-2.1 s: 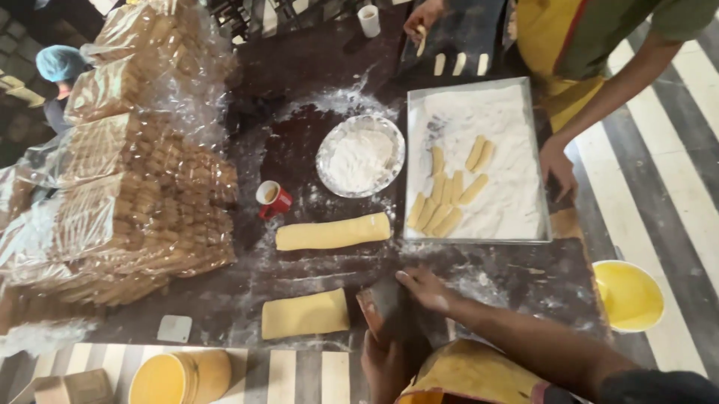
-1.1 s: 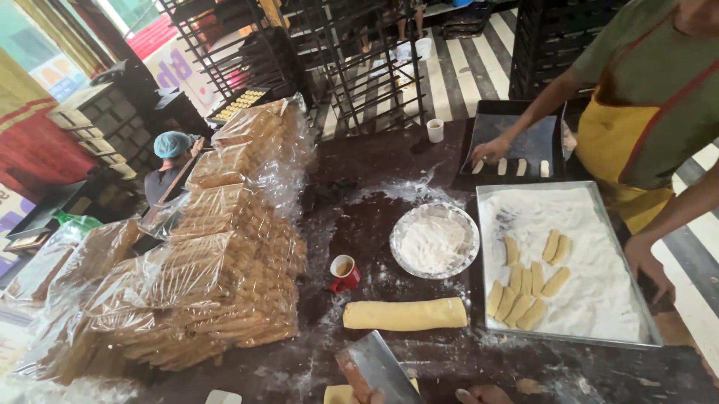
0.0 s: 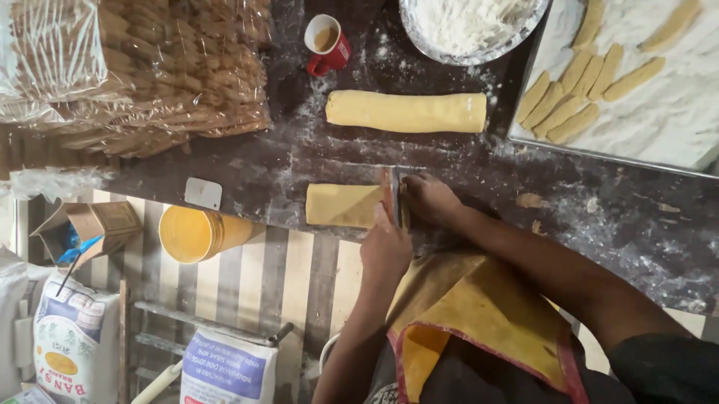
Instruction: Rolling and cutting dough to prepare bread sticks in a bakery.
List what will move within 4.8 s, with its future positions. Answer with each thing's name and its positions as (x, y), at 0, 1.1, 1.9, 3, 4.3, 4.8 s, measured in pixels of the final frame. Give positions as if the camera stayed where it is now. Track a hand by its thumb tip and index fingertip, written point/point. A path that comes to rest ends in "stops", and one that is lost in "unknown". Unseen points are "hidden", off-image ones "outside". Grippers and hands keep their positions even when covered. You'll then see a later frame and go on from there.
metal dough scraper with wooden handle: (392, 196) (396, 194) (377, 206) (375, 203) (385, 197) (385, 176)
left hand: (398, 228)/(376, 203) (403, 228)/(381, 201) (382, 225)/(356, 207) (378, 217)/(358, 188) (392, 229)/(369, 207) (394, 201)/(374, 175)
right hand: (403, 191)/(405, 180) (404, 186)/(405, 178) (427, 195)/(426, 184) (414, 196)/(410, 175) (400, 196)/(400, 178) (402, 200)/(403, 189)

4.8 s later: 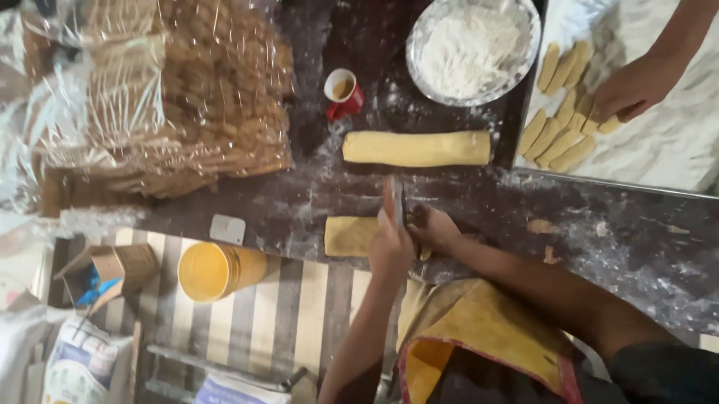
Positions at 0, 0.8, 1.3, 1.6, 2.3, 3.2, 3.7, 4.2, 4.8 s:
metal dough scraper with wooden handle: (393, 202) (396, 236) (377, 226) (388, 223) (390, 204) (394, 208) (380, 230) (405, 230) (377, 222)
bunch of cut dough strips: (422, 246) (569, 82) (615, 50) (615, 50) (615, 50) hidden hidden hidden hidden
bunch of cut dough strips: hidden hidden hidden hidden (415, 231) (415, 254) (452, 213) (572, 91) (635, 54)
left hand: (402, 225)/(383, 202) (399, 256)/(379, 239) (383, 247)/(364, 234) (394, 243)/(378, 221) (399, 235)/(378, 216) (400, 233)/(383, 217) (394, 251)/(373, 237) (408, 258)/(384, 237) (381, 242)/(365, 215)
right hand: (409, 226)/(410, 216) (563, 81)/(570, 65) (411, 217)/(412, 205) (405, 222)/(408, 210) (412, 214)/(413, 212) (404, 229)/(404, 223) (452, 212)/(450, 198) (557, 97)/(559, 80) (401, 220)/(400, 208)

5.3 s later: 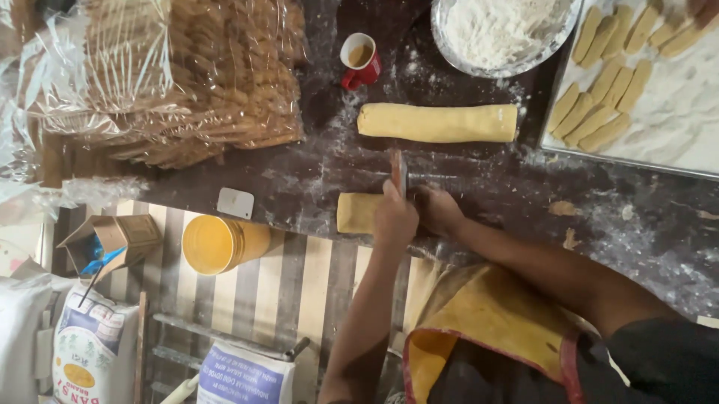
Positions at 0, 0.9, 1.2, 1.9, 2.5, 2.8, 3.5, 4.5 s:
metal dough scraper with wooden handle: (400, 174) (399, 176) (389, 209) (416, 220) (436, 208) (411, 224) (343, 177) (317, 201)
bunch of cut dough strips: hidden (423, 229) (420, 214) (650, 98) (691, 76) stops
left hand: (405, 201)/(391, 184) (410, 195)/(392, 188) (391, 225)/(371, 192) (418, 245)/(397, 220) (428, 223)/(411, 194) (394, 222)/(375, 205) (336, 188)/(347, 177) (320, 216)/(305, 203)
right hand: (412, 203)/(411, 196) (410, 201)/(409, 196) (415, 199)/(417, 200) (639, 111)/(646, 92) (466, 186)/(457, 184) (462, 229)/(460, 239) (491, 211)/(476, 191) (377, 234)/(370, 192)

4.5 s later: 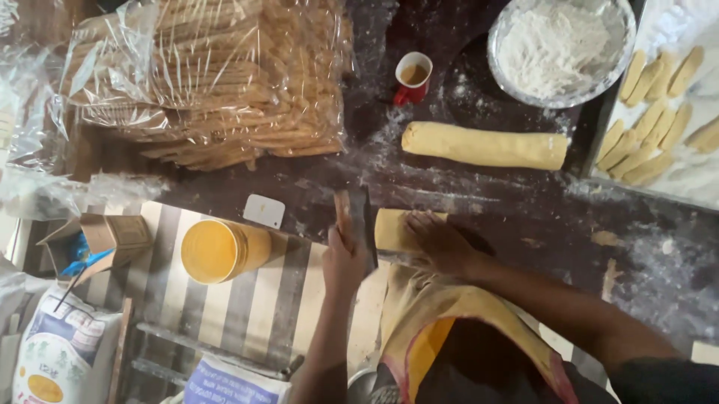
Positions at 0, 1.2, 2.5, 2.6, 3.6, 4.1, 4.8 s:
metal dough scraper with wooden handle: (355, 224) (432, 192) (420, 228) (417, 228) (411, 217) (424, 219) (418, 214)
short flat dough slab: (409, 230) (419, 216) stops
bunch of cut dough strips: hidden hidden (453, 222) (457, 222) (707, 160) stops
left hand: (357, 241)/(342, 226) (436, 220)/(421, 200) (426, 241)/(404, 220) (422, 246)/(400, 226) (414, 235)/(391, 208) (428, 245)/(408, 227) (423, 239)/(400, 221)
right hand: (412, 261)/(406, 219) (435, 219)/(433, 223) (451, 219)/(446, 207) (451, 218)/(446, 204) (459, 218)/(459, 208) (433, 215)/(435, 209) (438, 213)/(439, 211)

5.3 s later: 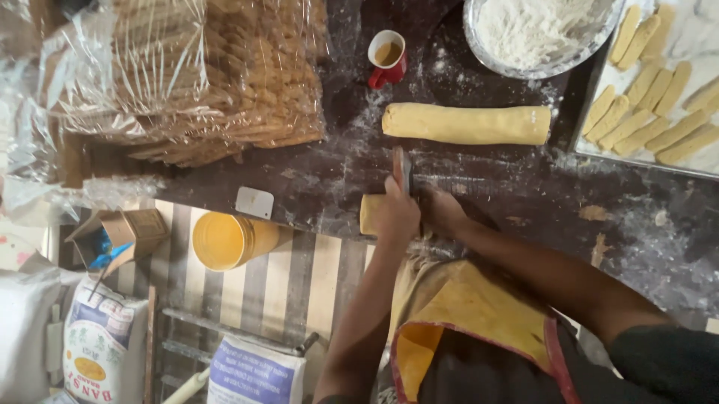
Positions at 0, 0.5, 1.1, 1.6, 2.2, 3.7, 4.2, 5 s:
metal dough scraper with wooden handle: (402, 172) (392, 214) (395, 214) (400, 209) (324, 201) (394, 203) (398, 174) (429, 208)
bunch of cut dough strips: (420, 215) (419, 212) (660, 125) (718, 85) hidden hidden hidden hidden
bunch of cut dough strips: hidden hidden hidden hidden hidden (415, 215) (424, 233) (611, 163)
left hand: (409, 200)/(394, 184) (393, 233)/(376, 210) (397, 227)/(373, 212) (399, 224)/(377, 207) (325, 220)/(308, 211) (398, 234)/(378, 212) (406, 207)/(387, 186) (427, 232)/(402, 209)
right hand: (420, 213)/(413, 200) (421, 201)/(419, 197) (643, 125)/(643, 118) (512, 163)/(503, 152) (436, 218)/(431, 232) (417, 199)/(417, 192) (410, 212)/(413, 196) (593, 167)/(599, 153)

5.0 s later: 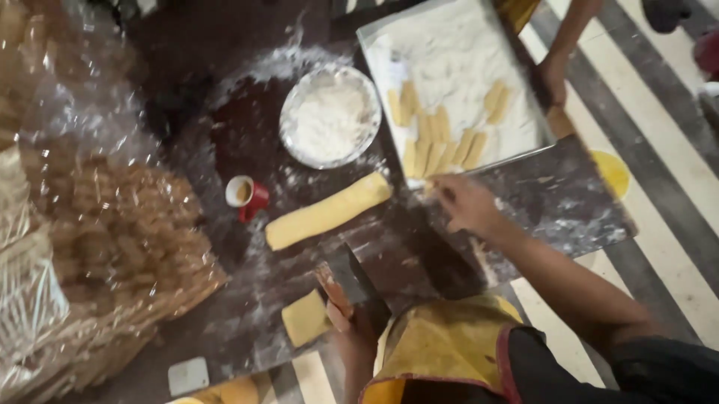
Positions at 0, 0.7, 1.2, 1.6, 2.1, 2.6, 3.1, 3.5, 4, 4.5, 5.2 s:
metal dough scraper with wooden handle: (351, 287) (372, 283) (300, 330) (317, 307) (325, 293) (317, 310) (323, 303) (313, 305) (331, 303) (392, 295) (331, 333)
bunch of cut dough strips: (433, 187) (515, 136) (515, 136) hidden hidden hidden hidden hidden hidden hidden hidden
bunch of cut dough strips: hidden hidden hidden hidden hidden (354, 299) (358, 306) (355, 304) (378, 253) (459, 139) hidden
left hand: (360, 310)/(331, 302) (387, 307)/(362, 297) (305, 344)/(265, 332) (333, 328)/(316, 319) (343, 316)/(320, 305) (335, 328)/(311, 322) (337, 326)/(318, 315) (331, 322)/(315, 315) (345, 322)/(315, 318) (406, 313)/(385, 304) (338, 345)/(323, 341)
right hand: (435, 191)/(434, 179) (384, 248)/(383, 250) (380, 285)/(392, 294) (351, 295)/(347, 281) (335, 290)/(334, 279) (345, 284)/(351, 279) (336, 293)/(335, 287) (345, 300)/(341, 291) (383, 256)/(375, 246) (462, 146)/(456, 129) (377, 296)/(382, 298)

